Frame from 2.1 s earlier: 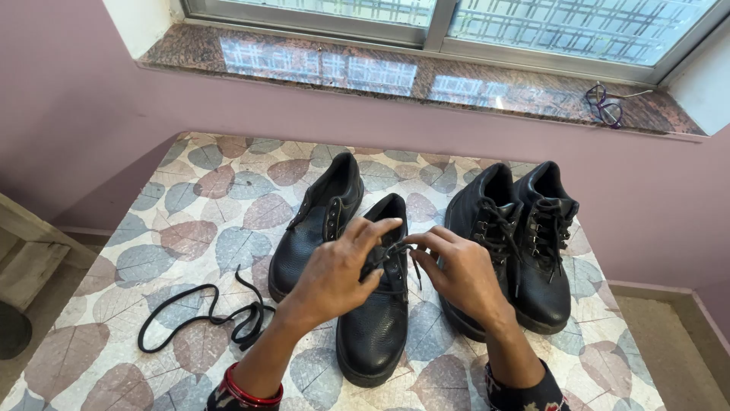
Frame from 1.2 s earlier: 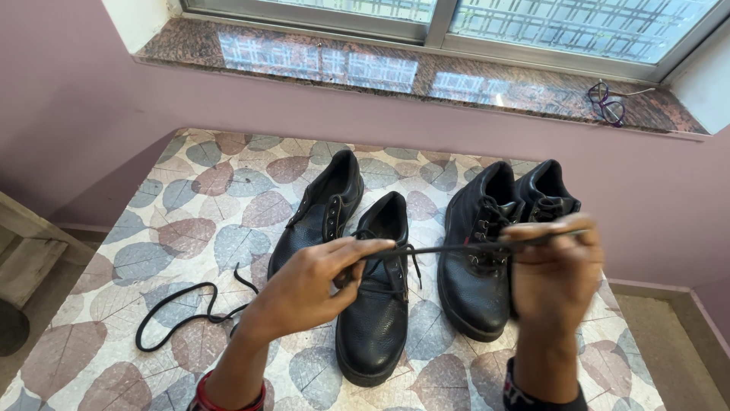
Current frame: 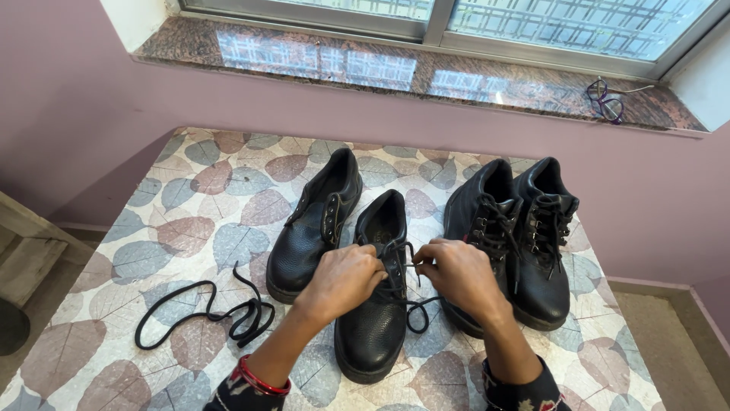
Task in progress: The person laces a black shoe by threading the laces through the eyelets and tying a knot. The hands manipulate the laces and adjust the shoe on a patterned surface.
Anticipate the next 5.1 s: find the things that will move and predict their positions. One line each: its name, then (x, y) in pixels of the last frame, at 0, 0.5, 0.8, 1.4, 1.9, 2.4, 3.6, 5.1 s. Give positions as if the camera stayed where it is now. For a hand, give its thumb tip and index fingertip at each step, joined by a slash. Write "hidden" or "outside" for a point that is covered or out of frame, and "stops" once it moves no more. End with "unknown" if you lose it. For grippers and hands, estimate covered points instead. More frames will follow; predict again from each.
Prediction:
black shoelace: (401, 291) (402, 292) (401, 292) (400, 292) (389, 284) (372, 269) (381, 265) (379, 267)
left hand: (384, 279)/(378, 274) (385, 277)/(381, 263) (389, 281)/(387, 270) (391, 277)/(385, 272) (377, 260)/(374, 259) (325, 212)/(328, 221) (371, 245)/(376, 245) (346, 232)/(337, 235)
right hand: (418, 267)/(418, 262) (417, 265)/(416, 265) (413, 267)/(411, 267) (399, 273)/(400, 257) (395, 279)/(393, 256) (423, 278)/(389, 250) (405, 261)/(400, 248) (424, 293)/(415, 284)

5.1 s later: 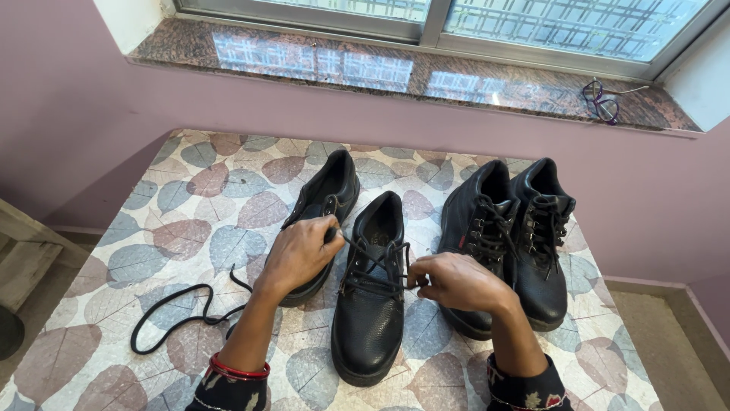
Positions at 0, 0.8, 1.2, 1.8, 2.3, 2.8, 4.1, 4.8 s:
black shoelace: (375, 268) (366, 267) (364, 262) (378, 272) (386, 271) (402, 254) (392, 276) (393, 269)
left hand: (342, 234)/(333, 236) (361, 234)/(347, 256) (315, 209)/(323, 234) (348, 325)/(344, 311) (352, 298)/(382, 203) (377, 277)/(380, 219) (364, 246)/(365, 220) (387, 324)/(415, 297)
right hand: (421, 294)/(411, 285) (403, 269)/(390, 270) (418, 261)/(384, 255) (401, 264)/(387, 259) (391, 288)/(392, 259) (511, 229)/(510, 228) (450, 251)/(443, 243) (416, 252)/(408, 245)

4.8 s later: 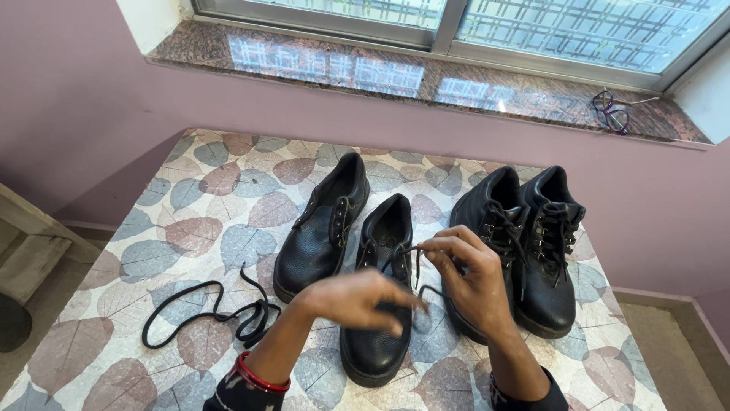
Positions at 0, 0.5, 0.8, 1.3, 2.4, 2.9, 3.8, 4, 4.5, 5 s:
black shoelace: (405, 272) (385, 285) (380, 280) (372, 279) (386, 273) (372, 264) (377, 270) (381, 268) (390, 257) (397, 269)
left hand: (397, 325)/(425, 300) (379, 268)/(358, 262) (369, 263)/(358, 266) (364, 267)/(355, 264) (357, 252)/(356, 238) (346, 220)/(350, 230) (359, 254)/(356, 254) (368, 258)/(365, 257) (378, 281)/(385, 242) (399, 287)/(417, 214)
right hand: (427, 255)/(420, 248) (392, 264)/(390, 256) (387, 267)/(387, 259) (378, 269)/(378, 262) (421, 256)/(396, 240) (407, 268)/(396, 243) (407, 266)/(398, 242) (412, 260)/(401, 241) (417, 255)/(409, 241) (401, 271)/(400, 263)

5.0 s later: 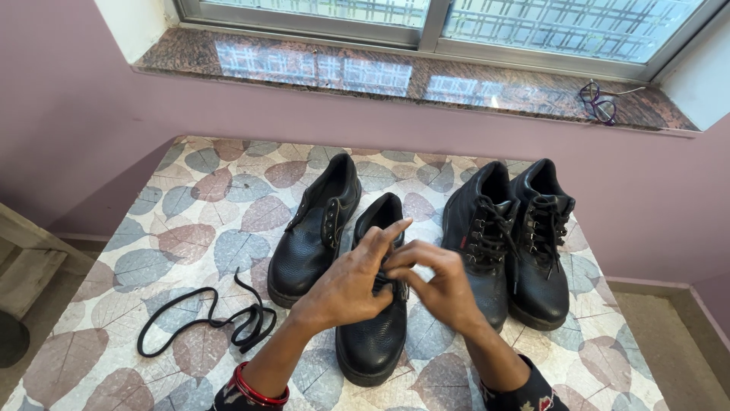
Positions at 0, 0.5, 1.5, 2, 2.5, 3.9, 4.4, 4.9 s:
black shoelace: (388, 268) (400, 273) (393, 277) (391, 274) (389, 272) (370, 262) (366, 247) (371, 270)
left hand: (390, 286)/(405, 212) (358, 265)/(367, 257) (377, 273)/(378, 263) (380, 269)/(380, 259) (380, 260)/(377, 252) (363, 249)/(359, 246) (304, 197)/(316, 209) (348, 272)/(347, 261)
right hand: (392, 270)/(390, 262) (535, 214)/(529, 201) (407, 265)/(406, 260) (399, 260)/(396, 241) (391, 271)/(393, 249) (391, 258)/(384, 242) (393, 268)/(390, 252) (404, 267)/(389, 249)

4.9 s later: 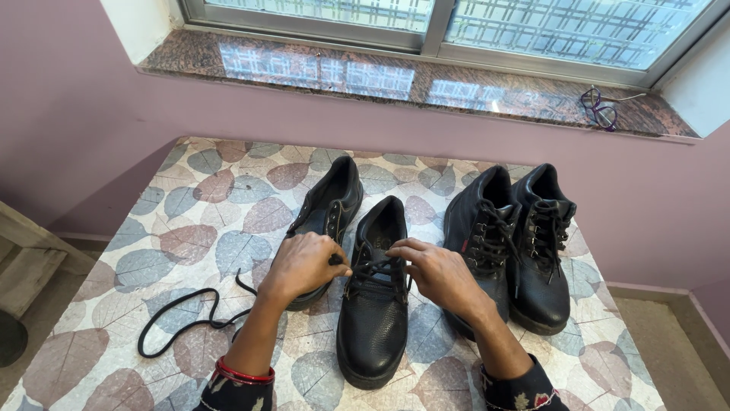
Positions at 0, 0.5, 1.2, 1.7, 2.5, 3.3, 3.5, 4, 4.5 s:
black shoelace: (373, 272) (376, 271) (389, 271) (397, 245) (379, 270) (371, 270) stops
left hand: (350, 274)/(349, 263) (366, 261)/(362, 264) (381, 276)/(387, 205) (368, 260)/(374, 239) (363, 258)/(373, 236) (362, 257)/(362, 243) (363, 259)/(361, 251) (353, 241)/(353, 242) (353, 242)/(352, 232)
right hand: (406, 269)/(391, 251) (413, 257)/(395, 255) (386, 276)/(381, 253) (492, 224)/(488, 219) (391, 245)/(388, 236) (381, 253)/(379, 249) (379, 255)/(378, 249) (387, 246)/(369, 236) (405, 254)/(391, 244)

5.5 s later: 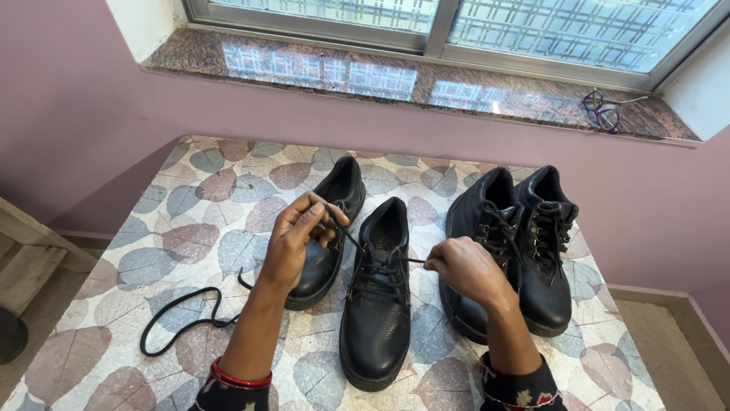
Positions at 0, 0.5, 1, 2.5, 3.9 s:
black shoelace: (380, 261) (396, 257) (387, 271) (378, 256) (382, 259)
left hand: (325, 209)/(333, 226) (381, 263)/(394, 258) (340, 382)/(369, 379) (323, 263)/(329, 245) (373, 241)/(368, 254)
right hand: (427, 264)/(430, 264) (451, 232)/(414, 240) (396, 274)/(384, 263) (433, 271)/(418, 273) (412, 256)/(403, 255)

